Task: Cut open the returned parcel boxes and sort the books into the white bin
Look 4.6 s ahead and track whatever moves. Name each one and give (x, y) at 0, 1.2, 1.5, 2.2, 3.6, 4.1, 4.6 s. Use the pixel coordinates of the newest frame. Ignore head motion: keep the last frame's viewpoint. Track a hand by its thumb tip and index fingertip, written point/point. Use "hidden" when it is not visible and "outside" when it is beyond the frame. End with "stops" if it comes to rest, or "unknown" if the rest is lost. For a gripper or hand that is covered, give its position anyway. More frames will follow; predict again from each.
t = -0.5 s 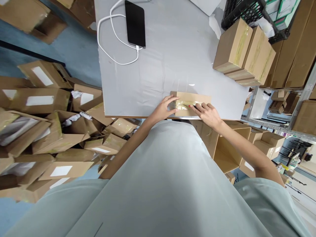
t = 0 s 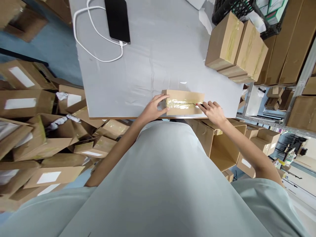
small taped cardboard box: (184, 103) (187, 103) (187, 104) (185, 101) (203, 95) stops
red and black utility knife: (199, 105) (208, 105) (211, 107) (203, 102) (195, 100) (194, 101) (191, 98)
left hand: (169, 109)/(170, 97) (177, 106)/(173, 96) (177, 107)/(173, 95) unknown
right hand: (207, 109)/(199, 105) (214, 107)/(207, 105) (218, 109)/(212, 106) (203, 102)/(202, 99) (196, 104)/(194, 96) stops

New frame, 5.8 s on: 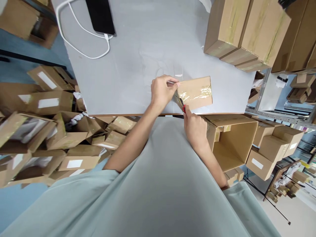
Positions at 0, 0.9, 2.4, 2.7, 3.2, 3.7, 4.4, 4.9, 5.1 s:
red and black utility knife: (184, 107) (186, 103) (194, 95) (193, 95) (193, 95) (205, 96) (213, 100) (211, 99) (211, 98)
left hand: (179, 83)/(180, 83) (179, 84)/(180, 82) (178, 92)/(174, 80) (183, 93)/(174, 80) (183, 91)/(176, 81) (185, 91)/(179, 76) (206, 81)/(207, 78) (214, 78)/(209, 77) (215, 77)/(208, 78)
right hand: (188, 117)/(187, 105) (189, 112)/(189, 100) (193, 99)/(193, 89) (193, 98)/(192, 89) (193, 98)/(192, 89) (204, 101)/(205, 92) (210, 98)/(207, 103) (211, 100)/(210, 94) (211, 99)/(210, 93)

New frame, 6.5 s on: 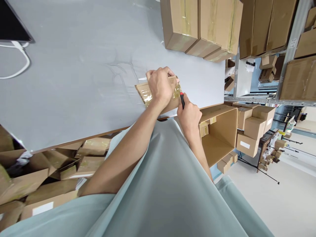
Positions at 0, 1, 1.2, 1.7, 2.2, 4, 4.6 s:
small taped cardboard box: (159, 96) (161, 97) (161, 96) (159, 95) (161, 95) (150, 96) (157, 97)
red and black utility knife: (182, 97) (186, 109) (184, 107) (180, 96) (183, 101) (175, 90) (181, 95)
left hand: (180, 74)/(174, 79) (181, 76)/(176, 79) (180, 76)/(176, 80) (178, 78)/(175, 79) (179, 79)/(175, 81) (124, 110)/(121, 107) (138, 105)/(131, 107)
right hand: (183, 103)/(184, 94) (187, 115)/(187, 109) (184, 112)/(185, 103) (182, 102)/(183, 95) (185, 106)/(185, 100) (170, 95)/(172, 98) (176, 100)/(179, 100)

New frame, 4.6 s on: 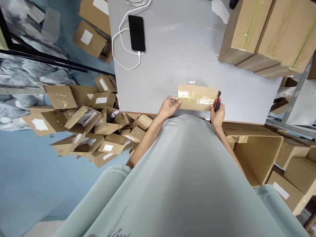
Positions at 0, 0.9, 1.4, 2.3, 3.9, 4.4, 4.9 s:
small taped cardboard box: (197, 98) (190, 96) (190, 96) (193, 99) (203, 102) (197, 102) (197, 103)
red and black utility knife: (217, 102) (182, 99) (180, 97) (199, 101) (223, 96) (216, 96) (216, 100)
left hand: (182, 101)/(177, 101) (173, 101)/(172, 100) stops
right hand: (212, 105)/(215, 106) (185, 102)/(185, 98) (190, 99)/(183, 95) (207, 103)/(202, 101) (214, 101)/(218, 103) (210, 100)/(212, 101) (212, 102)/(216, 98)

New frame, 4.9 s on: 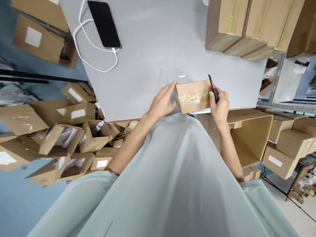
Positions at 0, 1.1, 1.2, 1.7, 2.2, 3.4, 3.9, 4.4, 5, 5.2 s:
red and black utility knife: (214, 90) (184, 107) (184, 107) (181, 108) (182, 112) (216, 97) (222, 89) (222, 89) (213, 95) (216, 99)
left hand: (178, 101)/(178, 82) (178, 87)/(177, 84) (178, 88)/(177, 84) (179, 90)/(180, 87) (180, 90)/(181, 88) (185, 101)/(176, 93) (185, 92)/(178, 90) unknown
right hand: (210, 93)/(212, 88) (185, 114)/(185, 102) (184, 114)/(185, 103) (183, 116)/(184, 106) (187, 126)/(187, 115) (213, 104)/(218, 97) (211, 93)/(207, 90) (212, 95)/(205, 90) (211, 100)/(212, 98) (215, 101)/(215, 99)

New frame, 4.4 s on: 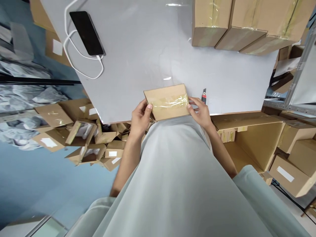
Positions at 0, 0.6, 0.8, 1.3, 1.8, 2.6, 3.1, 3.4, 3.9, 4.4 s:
small taped cardboard box: (167, 102) (169, 105) (170, 105) (169, 107) (168, 108) (169, 108) (170, 110) stops
red and black utility knife: (204, 97) (204, 99) (205, 104) (189, 115) (185, 115) (186, 114) (196, 129) (193, 128) (188, 118) (192, 127)
right hand: (187, 104)/(185, 97) (202, 103)/(205, 101) (203, 106)/(205, 103) (189, 121)/(190, 114) (184, 121)/(190, 110) (184, 119)/(189, 110) (193, 134)/(196, 126) (190, 135)/(197, 123) (186, 123)/(188, 113) (190, 131)/(192, 122)

